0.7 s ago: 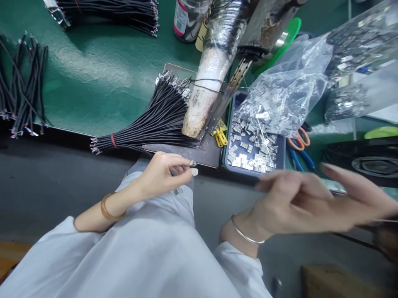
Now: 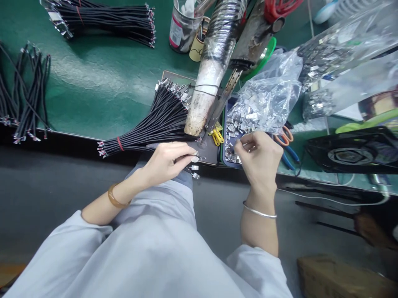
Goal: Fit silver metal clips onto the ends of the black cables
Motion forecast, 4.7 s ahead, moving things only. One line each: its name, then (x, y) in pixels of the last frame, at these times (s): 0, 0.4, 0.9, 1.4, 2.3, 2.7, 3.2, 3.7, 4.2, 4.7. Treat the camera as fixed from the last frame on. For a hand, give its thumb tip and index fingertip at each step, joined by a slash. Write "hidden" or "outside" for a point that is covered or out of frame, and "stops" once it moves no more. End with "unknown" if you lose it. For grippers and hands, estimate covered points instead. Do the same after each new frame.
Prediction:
black cable: (184, 157) (184, 152) (187, 154) (183, 151) (186, 147) stops
silver metal clip: (238, 142) (202, 150) (203, 152) (194, 147) (198, 142) (200, 142) (201, 142) (203, 147) stops
left hand: (195, 156)/(195, 161) (202, 154)/(196, 159) (199, 157)/(199, 159) (199, 155)/(194, 157) (199, 146)/(198, 153) (208, 146)/(201, 152) (200, 146)/(201, 150) (202, 150)/(201, 157) (201, 146)/(200, 151) (200, 149)/(200, 153)
right hand: (239, 143)/(240, 148) (205, 153)/(202, 157) (204, 155)/(202, 158) (216, 158)/(211, 155) (205, 152)/(203, 158) (205, 152)/(204, 158) (203, 153)/(201, 158) (206, 152)/(205, 154) (203, 150)/(204, 155) (202, 150)/(204, 155)

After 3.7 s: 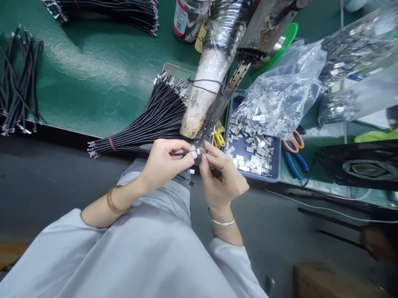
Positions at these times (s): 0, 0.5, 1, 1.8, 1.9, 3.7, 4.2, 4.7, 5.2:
black cable: (180, 153) (180, 150) (181, 151) (178, 161) (179, 159) (177, 172) hidden hidden hidden
silver metal clip: (199, 151) (199, 146) (200, 148) (201, 159) (202, 157) (195, 173) hidden hidden hidden
black cable: hidden hidden hidden hidden hidden hidden (182, 140) (180, 164) (178, 159)
silver metal clip: hidden hidden hidden hidden hidden hidden hidden (246, 145) (196, 155)
thin solder wire: hidden hidden hidden (218, 143) (229, 145) hidden hidden hidden (214, 129)
left hand: (197, 154)/(196, 161) (196, 149)/(195, 154) (195, 152)/(195, 157) (191, 162)/(196, 169) (194, 159)/(196, 167) (188, 172)/(188, 179) (183, 142)/(186, 144) (191, 166)/(189, 171) (201, 166)/(188, 163)
right hand: (202, 155)/(200, 159) (198, 154)/(199, 159) (198, 153)/(199, 160) (203, 160)/(200, 164) (229, 166)/(232, 162) unknown

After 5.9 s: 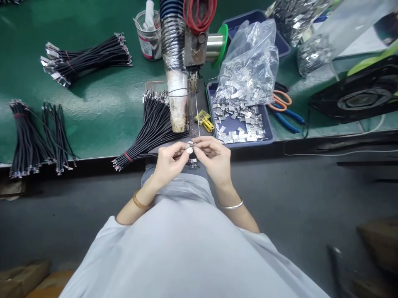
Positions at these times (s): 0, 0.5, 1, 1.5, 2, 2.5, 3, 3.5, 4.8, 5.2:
black cable: (180, 151) (177, 147) stops
left hand: (192, 150)/(192, 154) (195, 145)/(189, 148) (195, 142)/(191, 144) (191, 139)/(190, 143) (190, 141)/(191, 143) (192, 142)/(192, 145) (191, 142)/(191, 144) (190, 144)/(192, 146) (192, 144)/(192, 146) (190, 140)/(191, 146)
right hand: (193, 148)/(192, 150) (203, 146)/(200, 149) (196, 147)/(196, 152) (196, 144)/(194, 148) (195, 143)/(194, 147) (195, 143)/(193, 146) (195, 142)/(194, 148) (194, 145)/(193, 151) (197, 142)/(196, 146) (196, 142)/(195, 147)

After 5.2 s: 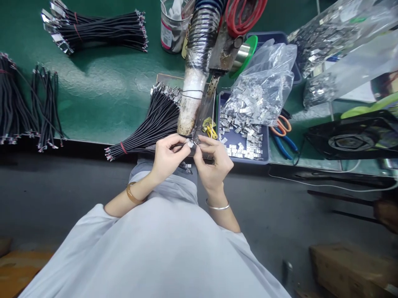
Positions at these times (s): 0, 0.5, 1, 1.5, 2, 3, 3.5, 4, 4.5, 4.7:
black cable: (178, 147) (178, 144) (179, 147) (174, 158) hidden hidden hidden hidden hidden hidden
silver metal clip: (194, 144) (194, 143) (195, 145) (186, 159) hidden hidden hidden hidden hidden hidden
black cable: hidden hidden hidden hidden (181, 138) (178, 149) (180, 152) (181, 154) (176, 150) (178, 147)
silver metal clip: hidden hidden hidden hidden hidden (204, 147) (194, 147) stops
thin solder wire: hidden (211, 118) (222, 114) (233, 109) hidden hidden hidden hidden hidden (206, 132)
left hand: (192, 144)/(191, 150) (191, 143)/(190, 149) (191, 147)/(191, 152) (184, 154)/(184, 159) (179, 141)/(182, 145) (193, 150)/(189, 154) (193, 153)/(192, 156) (190, 154)/(191, 159) (194, 151)/(191, 155) (195, 151)/(190, 151)
right hand: (198, 147)/(196, 152) (197, 148)/(195, 154) (198, 149)/(198, 155) (253, 138)/(257, 141) (234, 135)/(237, 136) (208, 148)/(206, 152) (194, 151)/(194, 153) (197, 153)/(194, 155) (200, 150)/(196, 151) (200, 155)/(197, 155)

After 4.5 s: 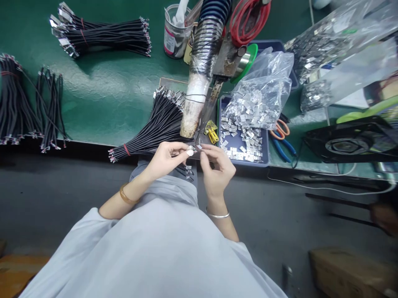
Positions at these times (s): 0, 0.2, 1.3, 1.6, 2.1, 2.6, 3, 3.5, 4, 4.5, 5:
left hand: (197, 153)/(193, 157) (198, 153)/(193, 153) (197, 145)/(193, 150) (195, 148)/(195, 151) (193, 150)/(196, 151) (194, 148)/(195, 151) (193, 151)/(196, 152) (191, 156)/(195, 158) (191, 159)/(188, 163) (196, 151)/(194, 156) (196, 152)/(193, 158)
right hand: (203, 152)/(198, 153) (203, 157)/(200, 157) (197, 157)/(193, 161) (201, 154)/(199, 156) (200, 154)/(199, 158) (198, 150)/(196, 152) (200, 156)/(200, 161) (203, 148)/(205, 152) (195, 155)/(194, 157) (214, 154)/(215, 152) (202, 151)/(201, 154)

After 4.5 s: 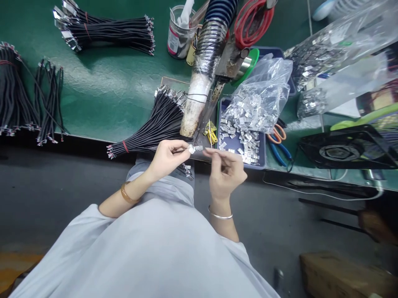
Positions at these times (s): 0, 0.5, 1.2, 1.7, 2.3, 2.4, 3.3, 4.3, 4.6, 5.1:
black cable: (180, 151) (180, 149) (180, 149) (179, 147) (181, 148) (181, 148) (180, 151) (180, 165) hidden hidden
silver metal clip: (198, 148) (196, 149) (197, 148) (196, 146) (197, 147) (197, 145) (196, 148) (195, 164) (196, 166) hidden
black cable: hidden hidden hidden hidden hidden hidden hidden hidden (185, 141) (184, 160)
thin solder wire: (210, 134) hidden hidden (209, 130) (209, 127) (210, 126) (211, 128) hidden hidden hidden
left hand: (195, 151)/(193, 155) (195, 152)/(192, 158) (192, 150)/(190, 157) (194, 150)/(190, 155) (192, 149)/(191, 153) (193, 148)/(193, 153) (192, 151)/(193, 155) (188, 165)/(190, 171) (185, 145)/(185, 150) (188, 156)/(190, 162)
right hand: (213, 154)/(214, 152) (201, 151)/(200, 154) (199, 151)/(197, 153) (199, 150)/(198, 152) (201, 150)/(199, 153) (199, 149)/(198, 153) (201, 151)/(201, 155) (257, 151)/(258, 154) (233, 134)/(236, 139) (238, 141)/(238, 146)

